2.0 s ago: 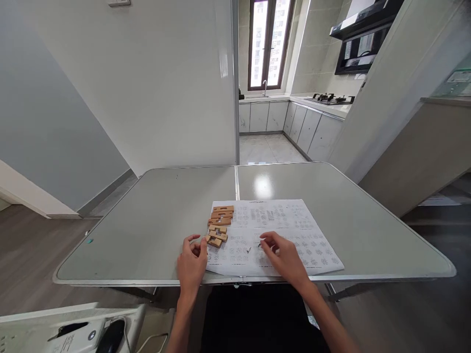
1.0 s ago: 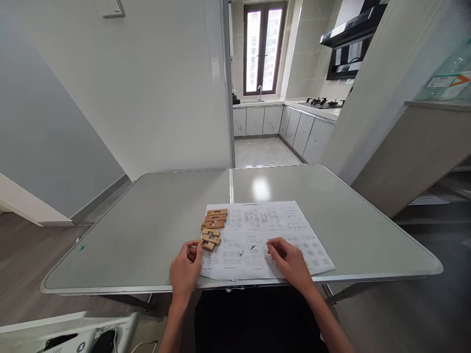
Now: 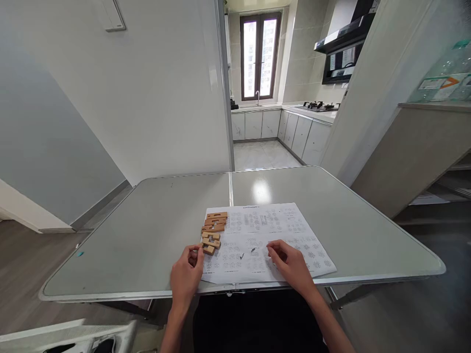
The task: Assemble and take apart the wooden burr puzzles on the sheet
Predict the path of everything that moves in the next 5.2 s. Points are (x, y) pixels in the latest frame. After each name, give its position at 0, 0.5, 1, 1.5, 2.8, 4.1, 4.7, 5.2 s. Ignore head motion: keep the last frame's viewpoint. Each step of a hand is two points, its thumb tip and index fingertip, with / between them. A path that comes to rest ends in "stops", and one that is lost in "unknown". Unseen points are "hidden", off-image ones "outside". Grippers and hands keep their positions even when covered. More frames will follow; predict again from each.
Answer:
flat brown wooden piece with open notch: (217, 215) (217, 215) (217, 215) (217, 215) (220, 216) (243, 229) (239, 231) (239, 231)
flat brown slotted wooden piece: (216, 222) (216, 222) (216, 222) (216, 222) (220, 222) (242, 236) stops
flat brown slotted wooden piece: (213, 228) (213, 228) (213, 228) (213, 228) (220, 229) (219, 232) (233, 241) (236, 245)
light notched wooden block: (207, 249) (207, 249) (207, 249) (207, 249) (191, 240) (194, 242) stops
left hand: (202, 249)/(202, 251) (201, 250)/(201, 252) (202, 251)/(202, 253) (205, 247)/(203, 244) (230, 227)/(216, 211) (247, 246)/(236, 224) (242, 249)/(229, 226) (243, 254)/(231, 228)
right hand: (268, 248)/(266, 252) (267, 249)/(266, 252) (268, 249)/(266, 251) (267, 249)/(266, 252) (268, 249)/(266, 253) (267, 249)/(266, 252) (256, 246)/(253, 236) (253, 237)/(250, 234)

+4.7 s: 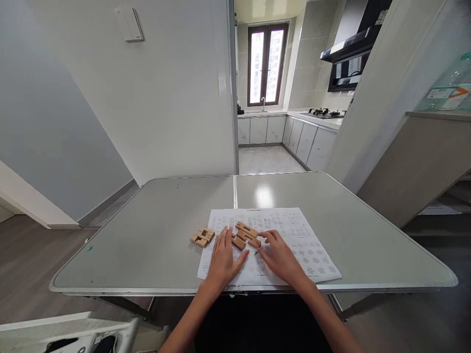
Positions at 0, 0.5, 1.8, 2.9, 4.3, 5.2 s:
flat brown slotted wooden piece: (249, 238) (247, 239) (235, 249) (244, 244) (255, 250) (248, 252)
flat brown slotted wooden piece: (237, 241) (240, 246) (230, 246) (231, 237) (247, 244) (242, 243)
left hand: (246, 249)/(233, 226) (247, 255)/(236, 229) (247, 263)/(241, 233) (230, 244)/(234, 235) (247, 256)/(252, 236) (240, 250)/(247, 238)
right hand: (260, 247)/(257, 238) (257, 239)/(255, 235) (243, 253)/(244, 260) (251, 249)/(249, 245) (260, 254)/(256, 250) (252, 256)/(246, 258)

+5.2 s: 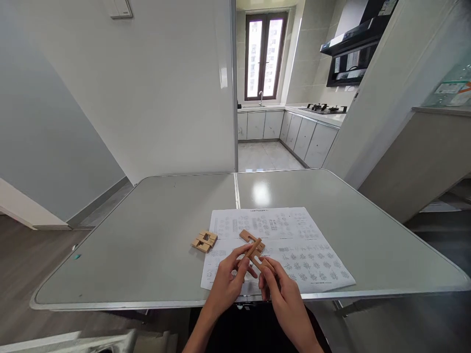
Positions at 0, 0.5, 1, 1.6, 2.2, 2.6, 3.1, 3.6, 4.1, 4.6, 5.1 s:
flat brown wooden piece with open notch: (252, 239) (252, 239) (252, 239) (252, 239) (252, 239) (252, 239) (252, 239) (252, 239) (252, 239) (256, 240) (272, 237)
flat brown slotted wooden piece: (259, 262) (259, 264) (259, 263) (262, 265) (262, 262) (259, 257) (257, 256) (256, 254) (274, 246) (279, 242) (274, 246)
flat brown slotted wooden piece: (252, 251) (252, 253) (254, 251) (258, 254) (257, 252) (262, 256) (263, 257) (261, 256) (277, 251) (284, 245) (278, 248)
left hand: (250, 258)/(255, 244) (252, 258)/(257, 244) (253, 261)/(258, 241) (257, 263)/(263, 243) (255, 263)/(261, 243) (260, 267)/(267, 247) (259, 268)/(268, 248) (257, 266)/(266, 251) (253, 259)/(263, 243) (250, 243)/(254, 239) (268, 242)/(273, 239)
right hand: (264, 265)/(255, 266) (265, 268)/(257, 266) (268, 268)/(259, 270) (272, 269)/(262, 270) (267, 266)/(259, 271) (263, 262)/(256, 266) (261, 263)/(253, 269) (264, 264)/(253, 263) (280, 257)/(268, 258) (287, 250)/(280, 257) (283, 253)/(276, 257)

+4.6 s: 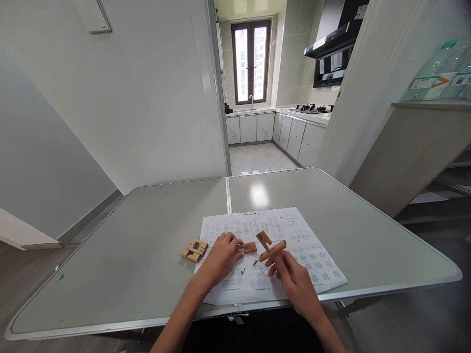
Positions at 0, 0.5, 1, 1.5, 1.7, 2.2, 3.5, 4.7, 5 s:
flat brown wooden piece with open notch: (247, 247) (259, 244) (264, 245) (265, 249) (265, 250) (264, 252) (261, 254) (259, 252) (268, 246)
flat brown slotted wooden piece: (269, 248) (264, 253) (260, 254) (258, 256) (259, 256) (259, 258) (256, 255) (257, 253) (270, 244)
flat brown slotted wooden piece: (273, 251) (267, 254) (265, 257) hidden hidden hidden (261, 259) (258, 256) (269, 246)
left hand: (241, 251)/(245, 246) (254, 250)/(261, 246) (261, 248)/(259, 240) (263, 249)/(257, 240) (264, 249)/(258, 241) (266, 255)/(255, 241) (257, 256)/(243, 245) (254, 256)/(240, 244) (239, 260)/(235, 250)
right hand: (276, 256)/(270, 264) (272, 260)/(267, 265) (268, 266)/(261, 263) (267, 268)/(259, 262) (266, 268)/(259, 261) (266, 268)/(258, 263) (267, 268)/(260, 262) (267, 268)/(264, 271) (279, 254)/(279, 257)

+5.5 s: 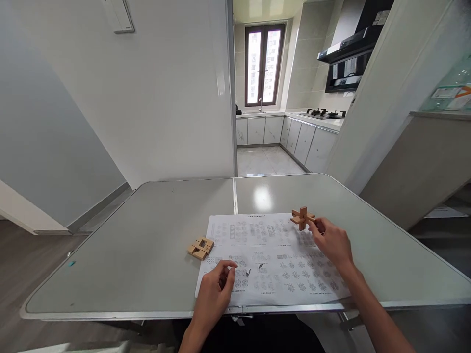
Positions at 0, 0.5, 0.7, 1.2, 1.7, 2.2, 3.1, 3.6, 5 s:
light notched wooden block: (197, 253) (197, 253) (197, 253) (197, 250) (200, 252) (247, 271) (246, 273) (244, 275) (236, 283)
light notched wooden block: (201, 248) (201, 248) (201, 248) (201, 245) (203, 246) (253, 268) (258, 272) (258, 272) (254, 281)
light notched wooden block: (205, 242) (205, 242) (205, 242) (206, 240) (207, 241) (260, 264) (267, 269) (264, 269) (254, 284)
left hand: (236, 269)/(239, 271) (235, 270)/(239, 273) (235, 269)/(238, 272) (220, 257)/(213, 246) (213, 244)/(198, 232) (260, 276)/(254, 247) (254, 290)/(248, 259) (249, 294)/(243, 259) (239, 301)/(247, 268)
right hand: (309, 222)/(310, 227) (307, 216)/(308, 220) (307, 220)/(310, 221) (294, 259)/(291, 256) (295, 257)/(292, 259) (296, 256)/(292, 258) (275, 286)/(262, 256) (269, 284)/(259, 254) (264, 295)/(246, 264)

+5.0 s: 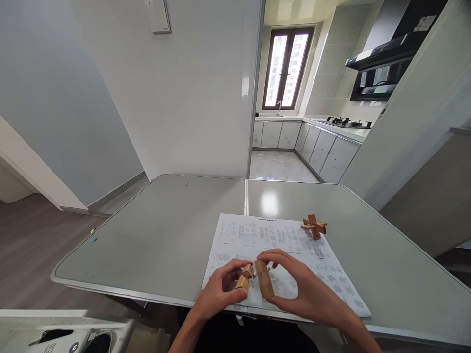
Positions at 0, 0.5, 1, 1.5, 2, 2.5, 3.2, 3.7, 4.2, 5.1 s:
light notched wooden block: (244, 278) (249, 272) (248, 270) (248, 270) (249, 272) (248, 270) (250, 271) (255, 264) (252, 268) (251, 266)
light notched wooden block: (263, 279) (266, 276) (270, 273) (268, 269) (255, 264) (251, 268) (245, 275) (250, 265) (247, 267) (245, 267)
light notched wooden block: (268, 280) (286, 267) stops
left hand: (249, 295)/(256, 267) (250, 285)/(252, 258) (251, 284)/(251, 256) (254, 290)/(245, 253) (253, 290)/(245, 252) (252, 291)/(245, 251) (253, 290)/(245, 252) (246, 270)/(255, 268) (248, 270)/(253, 274) (247, 268)/(250, 270)
right hand: (273, 295)/(258, 262) (283, 280)/(280, 255) (271, 287)/(264, 256) (272, 255)/(261, 275) (262, 258)/(254, 262) (261, 263)/(252, 266) (257, 277)/(257, 284) (251, 275)/(254, 280) (247, 281)/(250, 281) (259, 285)/(260, 275)

